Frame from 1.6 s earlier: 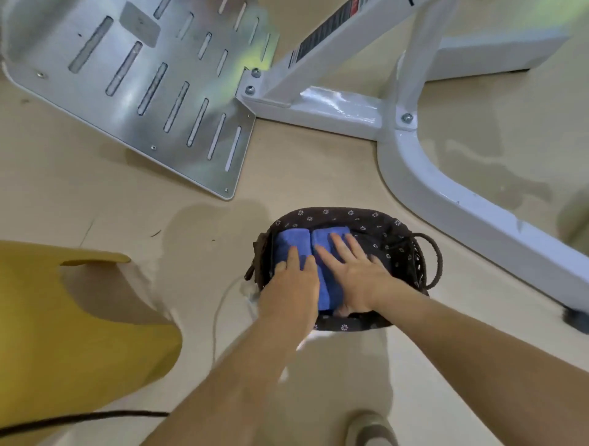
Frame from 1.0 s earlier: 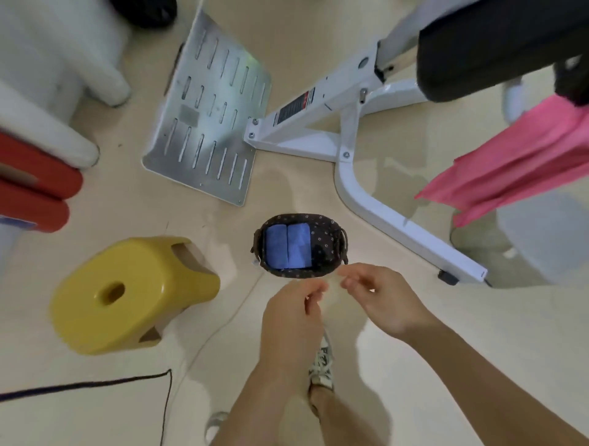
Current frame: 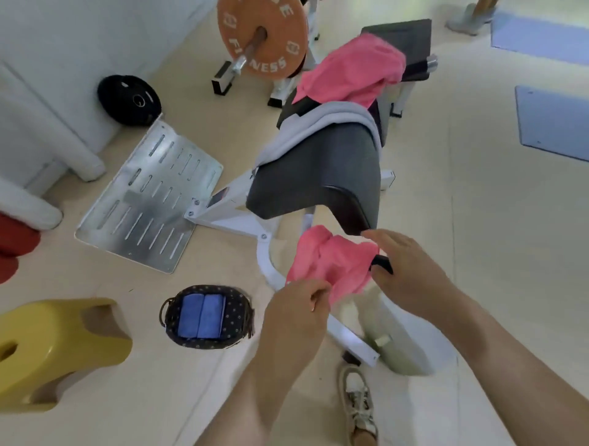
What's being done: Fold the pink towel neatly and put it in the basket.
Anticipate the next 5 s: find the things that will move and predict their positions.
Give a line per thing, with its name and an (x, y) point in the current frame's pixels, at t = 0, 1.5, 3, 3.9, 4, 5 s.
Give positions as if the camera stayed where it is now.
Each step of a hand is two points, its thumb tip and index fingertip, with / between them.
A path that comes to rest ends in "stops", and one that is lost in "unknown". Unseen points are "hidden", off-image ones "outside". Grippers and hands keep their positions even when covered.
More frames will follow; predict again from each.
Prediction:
pink towel: (333, 262) outside outside (32, 337) (32, 337) (20, 343)

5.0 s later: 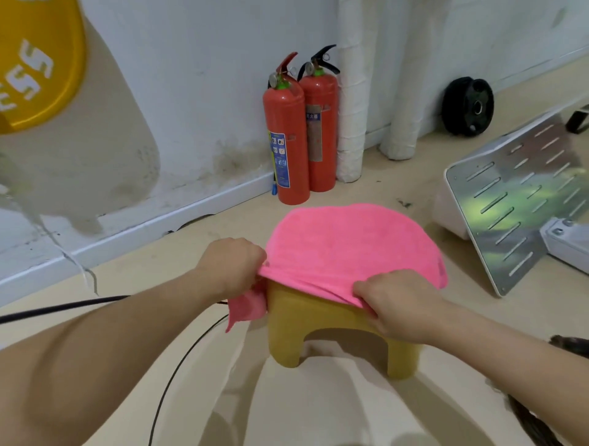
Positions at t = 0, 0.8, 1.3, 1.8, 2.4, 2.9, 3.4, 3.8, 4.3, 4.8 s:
pink towel: (350, 250) (340, 235) (339, 221) (370, 251) (374, 241) (344, 169) (329, 174) (340, 181) (351, 204) (350, 195)
left hand: (257, 269)/(250, 267) (213, 196)/(215, 179) (377, 270)/(370, 266) (362, 254)/(350, 264) (380, 162)/(387, 147) outside outside outside (281, 147)/(290, 135) (236, 179)/(238, 175)
right hand: (370, 311)/(369, 306) (480, 237)/(472, 236) (362, 246)/(370, 243) (402, 227)/(403, 211) (394, 167)/(390, 165) outside outside (355, 11)/outside (363, 104)/(363, 90) (397, 76)/(396, 55)

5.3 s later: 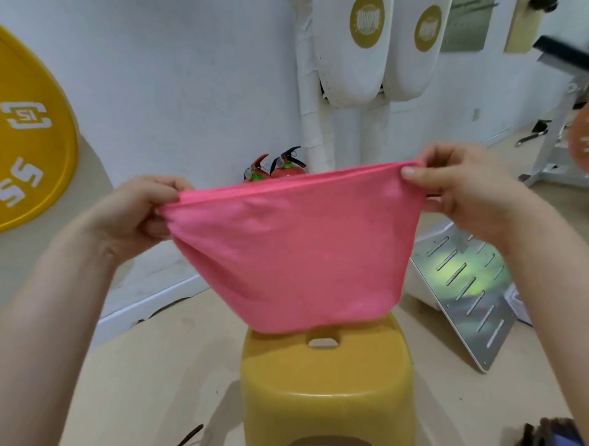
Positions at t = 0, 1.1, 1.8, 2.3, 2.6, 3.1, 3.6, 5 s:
pink towel: (299, 250) (329, 370) (328, 363) (327, 359) (326, 359) (325, 369) (329, 373) (316, 359)
left hand: (186, 211)/(191, 207) (273, 301)/(276, 290) (257, 280)/(261, 278) (260, 333)/(259, 329) (264, 360)/(254, 343) (261, 408)/(244, 383) outside (308, 347)/(312, 318)
right hand: (396, 178)/(416, 174) (375, 288)/(377, 285) (370, 274)/(374, 281) (374, 303)/(372, 276) (367, 296)/(388, 276) (404, 418)/(407, 420) (415, 442)/(408, 428) (316, 350)/(310, 344)

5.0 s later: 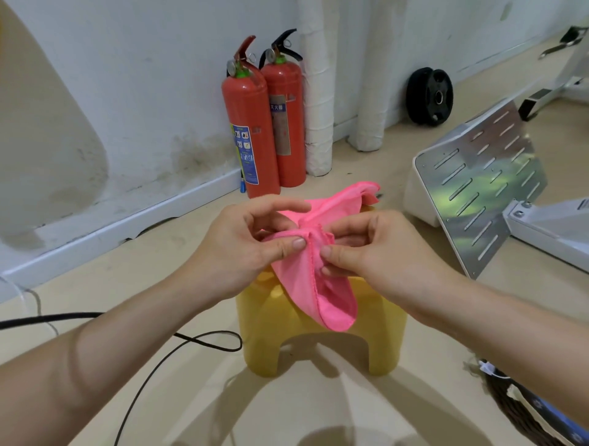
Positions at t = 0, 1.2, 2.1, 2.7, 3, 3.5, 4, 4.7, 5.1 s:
pink towel: (318, 257) (312, 268) (324, 221) (297, 184) (319, 239) (323, 241) (327, 235) (320, 238) (309, 215)
left hand: (309, 244)/(314, 214) (323, 218)/(314, 215) (347, 110)/(331, 107) (244, 249)/(281, 227) (250, 223)/(238, 225) (254, 223)/(256, 197) (303, 282)/(307, 239) (249, 273)/(282, 251) (238, 182)/(245, 168)
right hand: (317, 249)/(311, 242) (311, 242)/(300, 234) (335, 136)/(328, 145) (345, 23)/(340, 28) (388, 207)/(392, 212) (393, 207)/(399, 199) (313, 270)/(308, 234) (359, 260)/(362, 210) (389, 234)/(391, 230)

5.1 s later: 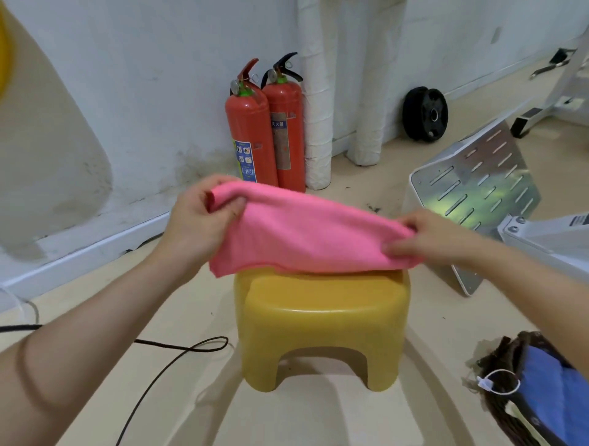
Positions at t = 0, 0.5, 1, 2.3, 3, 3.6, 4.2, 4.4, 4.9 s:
pink towel: (308, 232) (323, 272) (322, 277) (298, 256) (297, 260) (297, 274) (293, 281) (292, 282) (320, 282)
left hand: (241, 200)/(249, 187) (253, 252)/(238, 218) (255, 280)/(262, 262) (287, 244)/(286, 242) (289, 241)/(285, 241) (291, 240)/(284, 253) (302, 242)/(287, 250) (306, 237)/(284, 248) (290, 250)/(290, 228)
right hand: (386, 250)/(388, 246) (388, 244)/(385, 231) (387, 257)/(390, 203) (321, 256)/(314, 204) (349, 272)/(328, 256) (312, 246)/(293, 219) (312, 201)/(286, 226) (291, 257)/(285, 231) (337, 246)/(333, 229)

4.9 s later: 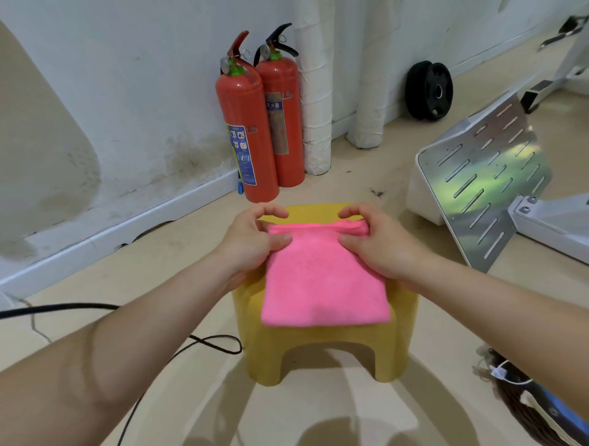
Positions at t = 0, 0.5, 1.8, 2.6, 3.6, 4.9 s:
pink towel: (324, 274) (328, 257) (314, 244) (321, 252) (328, 255) outside
left hand: (290, 241)/(290, 216) (341, 266)/(337, 231) (285, 262)/(300, 252) (289, 221)/(275, 235) (314, 194)/(309, 204) outside
right hand: (341, 235)/(336, 217) (338, 221)/(339, 200) (336, 264)/(325, 257) (333, 239)/(334, 225) (293, 226)/(306, 233) outside

